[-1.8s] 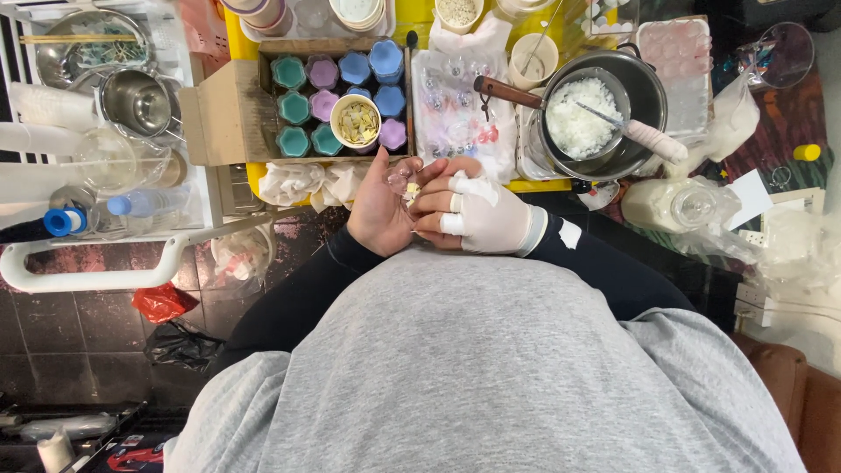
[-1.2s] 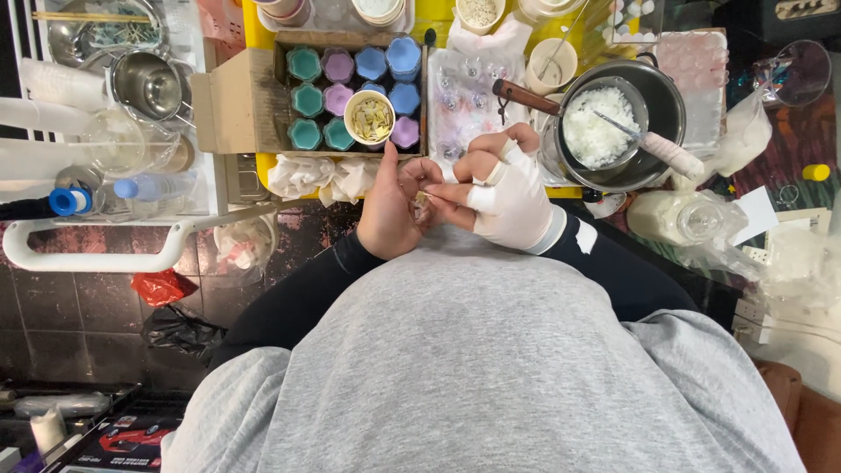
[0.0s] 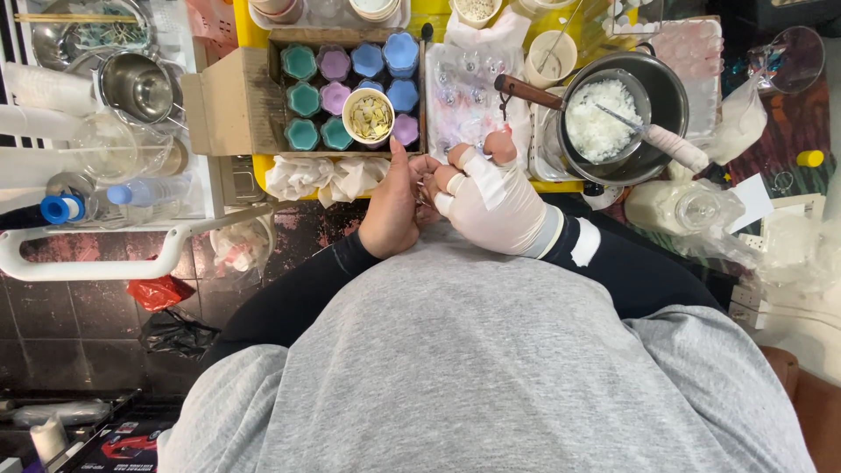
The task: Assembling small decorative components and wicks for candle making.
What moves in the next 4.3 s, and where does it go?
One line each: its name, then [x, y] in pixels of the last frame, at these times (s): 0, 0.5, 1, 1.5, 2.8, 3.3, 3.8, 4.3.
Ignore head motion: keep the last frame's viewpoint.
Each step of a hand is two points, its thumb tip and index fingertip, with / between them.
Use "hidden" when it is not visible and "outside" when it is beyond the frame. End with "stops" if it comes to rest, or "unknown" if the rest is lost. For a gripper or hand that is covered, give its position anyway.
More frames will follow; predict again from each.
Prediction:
small clear candle mold with petals: [423, 197] [424, 193] [426, 194] [429, 190] [426, 196] [428, 195] [429, 185] [441, 175]
left hand: [391, 141]/[441, 174] [400, 143]/[453, 177] [402, 142]/[453, 182] [408, 145]/[454, 185] [394, 140]/[451, 166] [396, 139]/[453, 168] [390, 134]/[444, 156] [406, 118]/[463, 145]
right hand: [452, 205]/[443, 194] [446, 205]/[443, 196] [450, 197]/[446, 176] [448, 186]/[452, 175] [437, 198]/[437, 182] [438, 197]/[442, 186] [447, 190]/[456, 174] [457, 197]/[458, 185]

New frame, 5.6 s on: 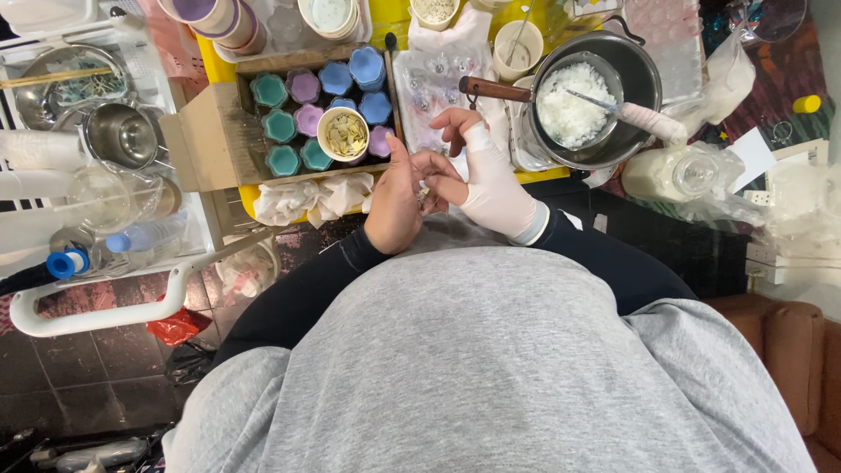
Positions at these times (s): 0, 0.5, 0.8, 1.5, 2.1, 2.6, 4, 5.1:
small clear candle mold with petals: [423, 192] [377, 192] [373, 196] [378, 200] [408, 203] [420, 205] [405, 199] [404, 200]
left hand: [388, 138]/[451, 182] [333, 142]/[387, 167] [335, 150]/[383, 175] [352, 155]/[388, 180] [413, 163]/[437, 180] [424, 169]/[438, 179] [398, 167]/[434, 165] [396, 163]/[433, 166]
right hand: [433, 183]/[437, 128] [470, 184]/[466, 175] [455, 160]/[455, 147] [462, 155]/[464, 149] [448, 182]/[454, 170] [431, 190]/[438, 175] [439, 176]/[442, 163] [432, 175]/[438, 166]

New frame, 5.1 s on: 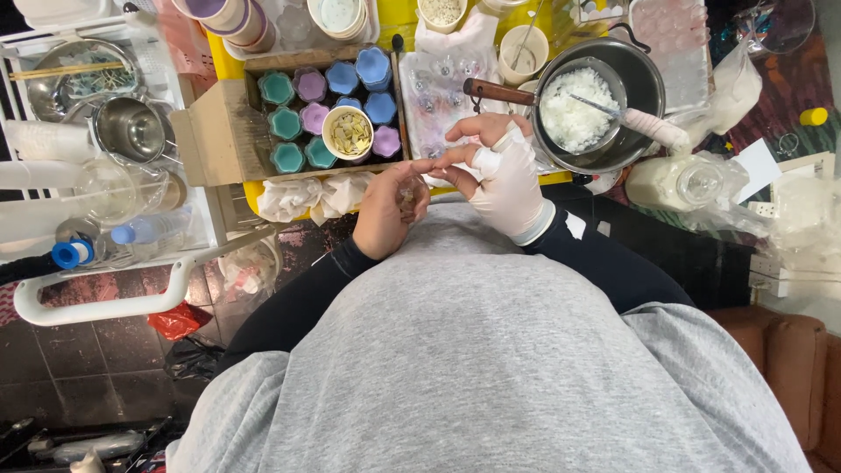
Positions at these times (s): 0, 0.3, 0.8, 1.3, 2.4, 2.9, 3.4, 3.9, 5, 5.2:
small wick with metal tab: [432, 169] [438, 172] [442, 168] [440, 165] [438, 167] [439, 183] [423, 186] [421, 187] hidden hidden
left hand: [401, 163]/[437, 167] [402, 162]/[438, 168] [403, 162]/[442, 163] [406, 162]/[445, 166] [403, 160]/[442, 161] [393, 138]/[446, 156] [385, 142]/[440, 175] [386, 144]/[441, 178] [392, 150]/[429, 181] [392, 150]/[429, 178]
right hand: [437, 175]/[443, 166] [444, 175]/[445, 174] [441, 170]/[449, 167] [451, 167]/[449, 162] [446, 166]/[448, 164] [445, 186]/[447, 178] [431, 197]/[440, 191] [427, 196]/[437, 193] [420, 205]/[434, 202] [419, 205]/[432, 202]

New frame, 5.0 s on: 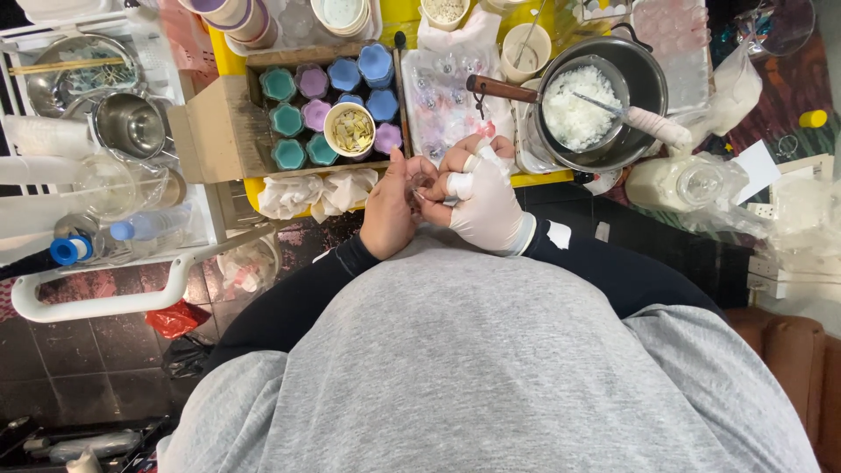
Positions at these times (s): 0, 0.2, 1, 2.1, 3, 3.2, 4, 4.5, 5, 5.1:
small clear candle mold: hidden hidden hidden [466, 171] [508, 194] [507, 188] [412, 168] stops
left hand: [393, 150]/[430, 181] [393, 149]/[430, 178] [405, 139]/[446, 179] [423, 153]/[424, 188] [499, 111]/[492, 111] [486, 104]/[477, 99] [406, 167]/[404, 164] [411, 175]/[410, 168] stops
right hand: [421, 205]/[435, 203] [420, 205]/[434, 203] [437, 204]/[431, 189] [474, 177]/[469, 152] [503, 204]/[501, 185] [495, 195]/[498, 184] [489, 94]/[498, 80] [485, 119]/[469, 96] [476, 113]/[477, 97] [471, 109]/[478, 79]

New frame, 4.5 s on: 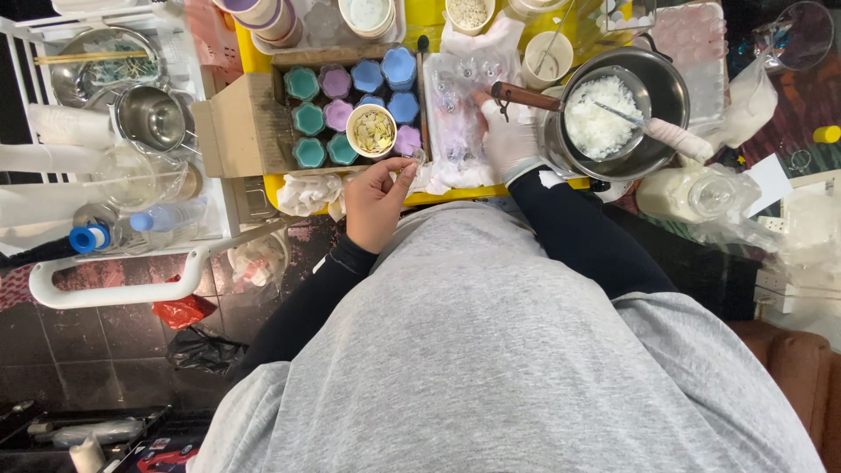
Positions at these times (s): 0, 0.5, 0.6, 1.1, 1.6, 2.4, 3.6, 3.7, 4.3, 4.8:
small clear candle mold: [414, 166] [412, 163] [412, 162] [409, 169] [368, 199] [364, 202] [431, 202] [431, 202] hidden hidden
pinch of dried yellow petals: hidden hidden hidden hidden hidden [422, 131] [453, 181] [456, 174] [448, 172] [445, 171]
left hand: [413, 170]/[412, 164] [411, 172]/[409, 163] [413, 173]/[411, 163] [412, 193]/[409, 171] [330, 176]/[371, 186] [350, 162]/[378, 195] [446, 183]/[447, 190] [446, 181]/[448, 192] [434, 174]/[444, 184] [435, 178]/[440, 183]
right hand: [489, 120]/[474, 95] [481, 113]/[482, 97] [475, 108]/[484, 79] [426, 178]/[410, 152] [385, 194]/[385, 170] [429, 142]/[429, 130] [457, 200]/[469, 171] [465, 195]/[473, 167] [462, 183]/[456, 175] [473, 163]/[469, 162]

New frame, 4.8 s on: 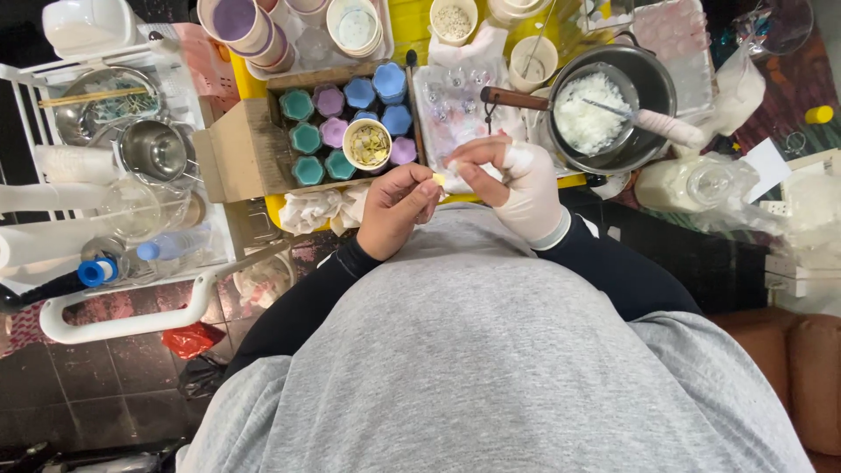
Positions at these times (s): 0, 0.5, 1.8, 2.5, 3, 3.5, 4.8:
pinch of dried yellow petals: [439, 179] [436, 182] [424, 196] hidden hidden hidden [414, 190]
left hand: [429, 185]/[435, 190] [422, 181]/[433, 186] [387, 143]/[428, 169] [365, 181]/[438, 201] [372, 184]/[429, 199] [371, 185]/[430, 202] [376, 203]/[422, 178]
right hand: [464, 169]/[460, 168] [453, 191]/[448, 186] [437, 208]/[442, 206] [434, 205]/[437, 211] [437, 203]/[419, 202] [437, 203]/[421, 203] [424, 208]/[422, 196]

